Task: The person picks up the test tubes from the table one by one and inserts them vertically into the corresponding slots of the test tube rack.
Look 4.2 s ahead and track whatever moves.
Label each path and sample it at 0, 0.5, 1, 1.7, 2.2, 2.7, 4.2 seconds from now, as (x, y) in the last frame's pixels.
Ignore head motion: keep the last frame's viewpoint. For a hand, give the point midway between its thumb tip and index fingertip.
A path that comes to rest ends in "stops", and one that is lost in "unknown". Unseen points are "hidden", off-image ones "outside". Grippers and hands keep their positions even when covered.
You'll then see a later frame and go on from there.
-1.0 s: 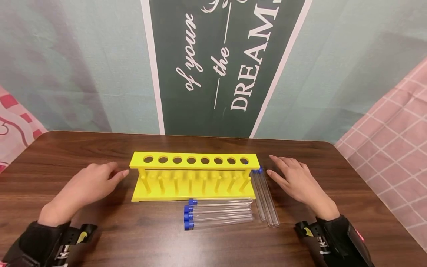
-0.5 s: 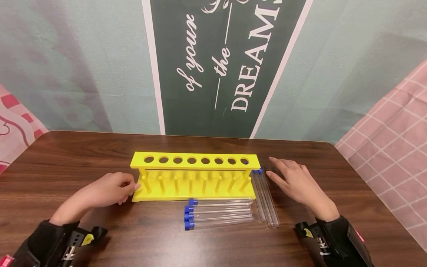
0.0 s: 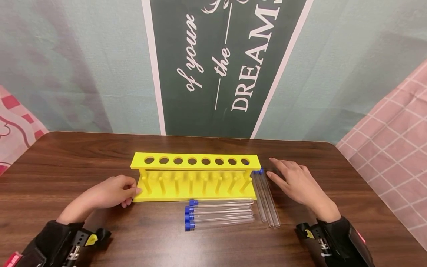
right hand: (275, 169) (275, 169) (275, 170) (274, 171) (271, 182) (269, 197) (223, 222)

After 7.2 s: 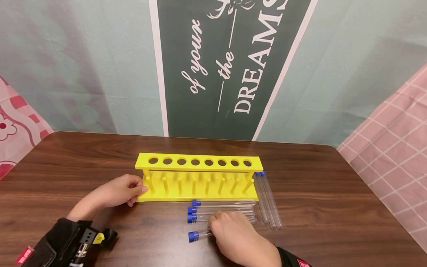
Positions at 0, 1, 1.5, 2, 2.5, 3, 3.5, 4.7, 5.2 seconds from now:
clear test tube with blue cap: (216, 231) (229, 216) (236, 207) (238, 198) (233, 192) (229, 188) (227, 186) (188, 177) (170, 168)
right hand: (221, 234) (233, 222) (241, 214) (240, 202) (241, 198) (237, 194) (235, 191) (195, 183) (175, 172)

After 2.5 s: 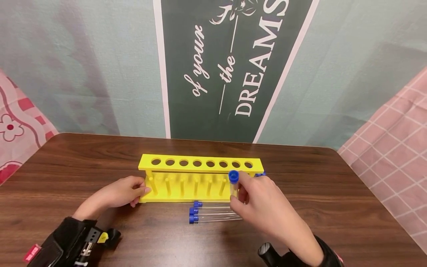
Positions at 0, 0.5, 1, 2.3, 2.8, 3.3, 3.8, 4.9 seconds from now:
clear test tube with blue cap: (234, 193) (230, 189) (228, 187) (190, 177) (173, 169) (160, 160) (154, 148) (154, 136)
right hand: (242, 199) (238, 195) (236, 192) (197, 183) (177, 172) (164, 163) (158, 152) (156, 139)

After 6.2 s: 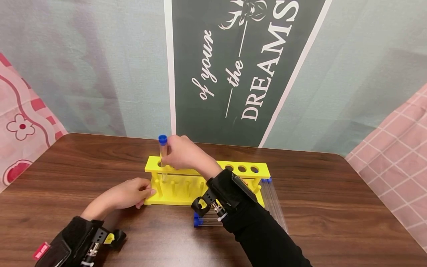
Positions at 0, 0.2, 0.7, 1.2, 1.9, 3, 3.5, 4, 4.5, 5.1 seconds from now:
right hand: (165, 162) (165, 163) (165, 164) (166, 163) (178, 169) (194, 192) (204, 203) (212, 210) (216, 215) (217, 219)

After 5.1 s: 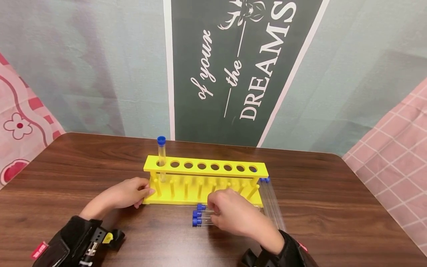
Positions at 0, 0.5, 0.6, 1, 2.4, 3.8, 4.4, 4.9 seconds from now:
clear test tube with blue cap: (211, 222) (211, 222) (211, 222) (211, 222) (219, 225) stops
right hand: (215, 218) (217, 222) (218, 222) (216, 221) (218, 227) (219, 230) stops

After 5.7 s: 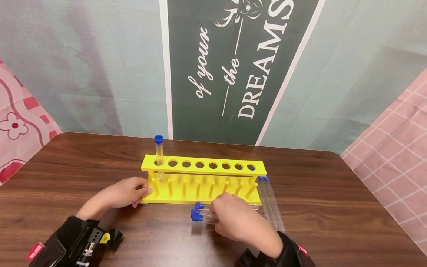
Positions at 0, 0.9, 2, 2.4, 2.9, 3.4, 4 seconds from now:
clear test tube with blue cap: (221, 218) (221, 211) (217, 205) (213, 206) stops
right hand: (220, 227) (223, 216) (226, 206) (222, 208) (220, 210) (219, 214) (216, 214)

